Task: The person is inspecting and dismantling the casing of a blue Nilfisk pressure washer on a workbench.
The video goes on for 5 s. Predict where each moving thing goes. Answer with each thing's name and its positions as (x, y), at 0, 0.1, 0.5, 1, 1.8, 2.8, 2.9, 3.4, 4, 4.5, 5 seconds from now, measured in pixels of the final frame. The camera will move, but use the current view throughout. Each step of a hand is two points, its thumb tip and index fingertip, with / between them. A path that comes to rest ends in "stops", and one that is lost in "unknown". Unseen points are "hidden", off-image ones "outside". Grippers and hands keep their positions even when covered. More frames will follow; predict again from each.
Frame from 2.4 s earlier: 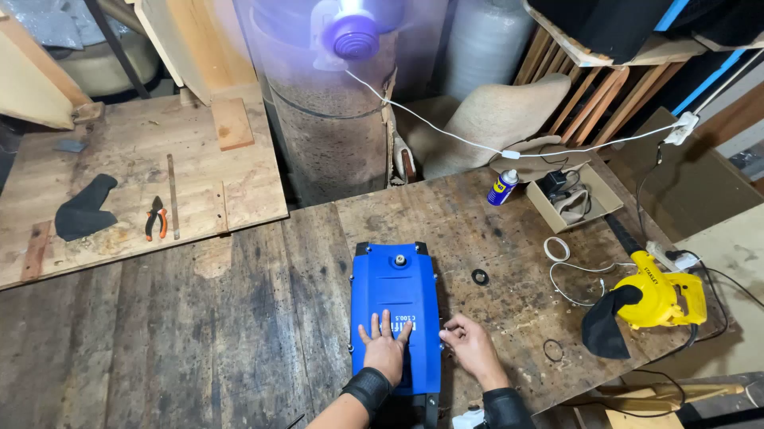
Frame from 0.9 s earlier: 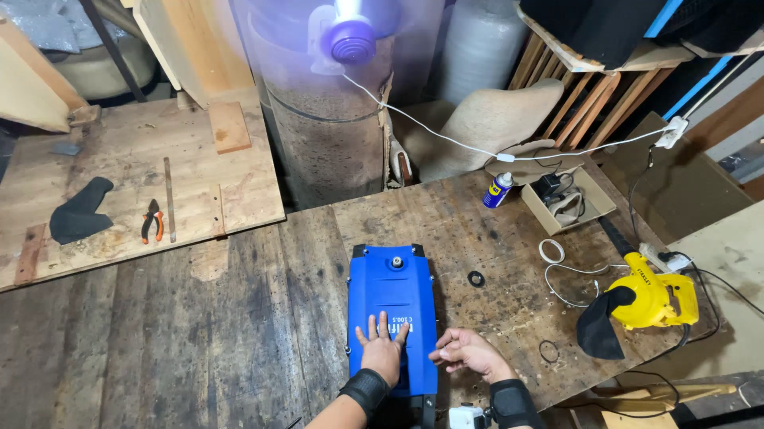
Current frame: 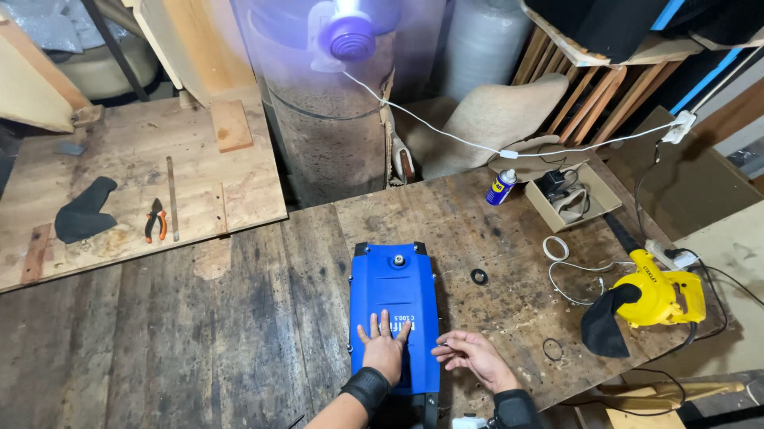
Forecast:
left hand: (391, 358)/(407, 320) (391, 356)/(407, 320) (391, 357)/(407, 319) (391, 360)/(408, 321) (391, 361)/(408, 322) (389, 358)/(406, 321) (389, 358)/(405, 321) (403, 391)/(405, 321) (373, 396)/(405, 333) (369, 385)/(397, 332) (394, 398)/(393, 323)
right hand: (450, 338)/(438, 342) (450, 339)/(437, 341) (446, 347)/(438, 341) (431, 339)/(439, 342) (445, 344)/(444, 340) (442, 340)/(455, 338) (442, 341)/(451, 336) (432, 347)/(436, 353) (401, 409)/(408, 415) (449, 363)/(450, 362) (465, 344)/(467, 341)

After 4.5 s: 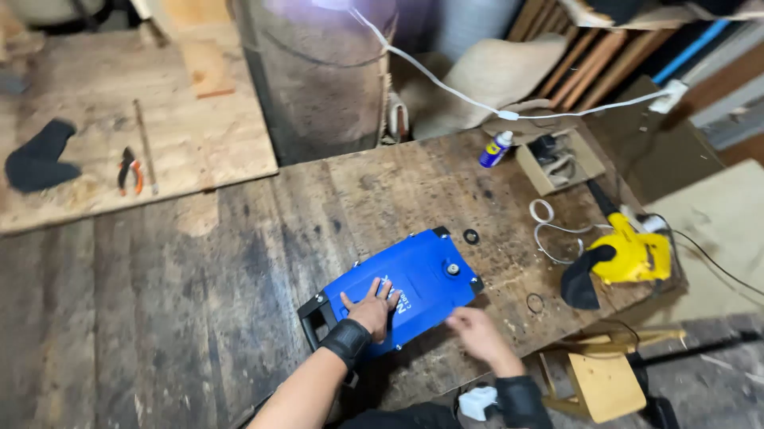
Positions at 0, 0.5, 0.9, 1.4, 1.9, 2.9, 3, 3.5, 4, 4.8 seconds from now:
left hand: (375, 342)/(399, 293) (398, 354)/(395, 285) (393, 351)/(399, 278) (397, 350)/(404, 273) (397, 347)/(404, 271) (401, 353)/(402, 277) stops
right hand: (450, 320)/(450, 320) (471, 303)/(471, 301) (470, 306)/(469, 303) (475, 297)/(473, 294) (479, 303)/(475, 298) (458, 309)/(456, 303) (461, 306)/(457, 302) (469, 301)/(460, 300) (471, 302)/(468, 294) (466, 312)/(459, 308)

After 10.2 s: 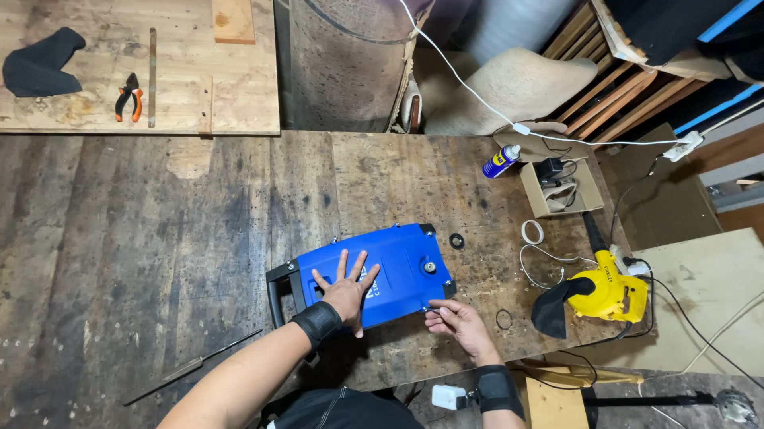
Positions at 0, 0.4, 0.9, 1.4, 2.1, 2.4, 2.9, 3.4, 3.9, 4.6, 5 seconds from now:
right hand: (441, 309)/(430, 302) (438, 314)/(426, 306) (428, 297)/(435, 305) (438, 307)/(430, 306) (423, 320)/(421, 308) (439, 317)/(436, 308) (441, 315)/(438, 308) (436, 315)/(432, 308) (435, 309)/(424, 301) (429, 320)/(427, 306) (434, 342)/(427, 334)

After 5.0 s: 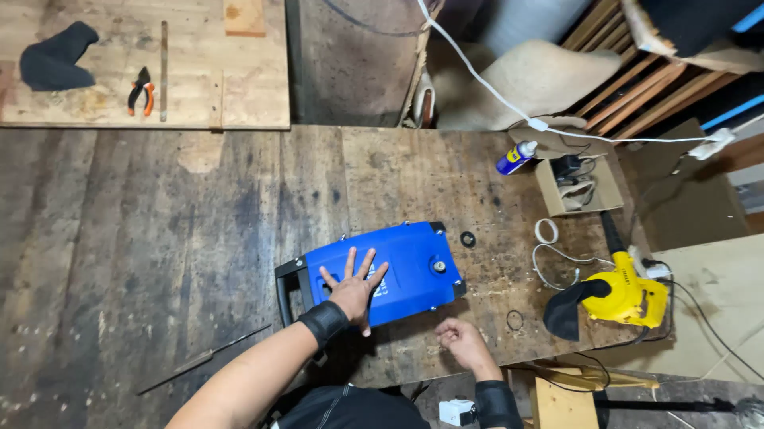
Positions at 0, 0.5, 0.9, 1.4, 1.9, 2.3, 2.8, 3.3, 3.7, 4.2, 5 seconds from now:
right hand: (443, 340)/(435, 333) (368, 365)/(373, 360) (368, 355)/(370, 354) (446, 315)/(444, 308) (443, 306)/(444, 302) (435, 307)/(435, 296) (444, 309)/(440, 296) (448, 304)/(449, 292) (447, 301)/(458, 305) (446, 301)/(449, 297) (448, 324)/(438, 308)

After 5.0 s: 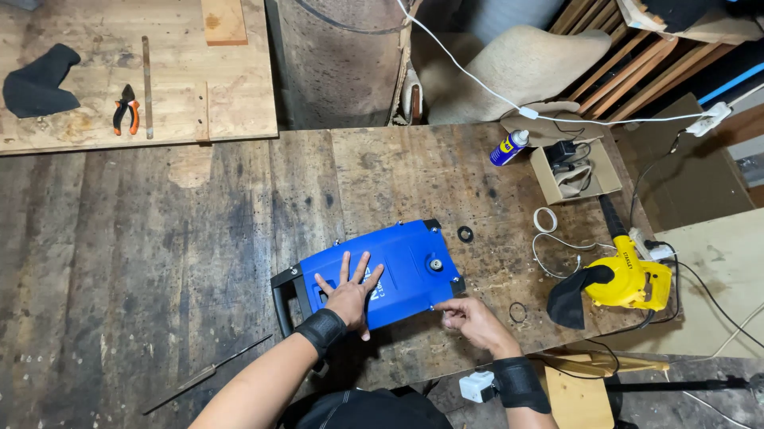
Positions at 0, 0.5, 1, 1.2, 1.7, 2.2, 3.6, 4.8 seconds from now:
small metal hex key: (439, 309) (438, 308) (438, 306) (438, 308) (438, 307) (437, 306) (465, 277) (460, 273)
right hand: (446, 323)/(436, 308) (433, 311)/(437, 306) (442, 297)/(440, 285) (443, 305)/(440, 301) (444, 307)/(443, 296) (439, 302)/(447, 309) (469, 279)/(473, 280) (460, 267)/(465, 267)

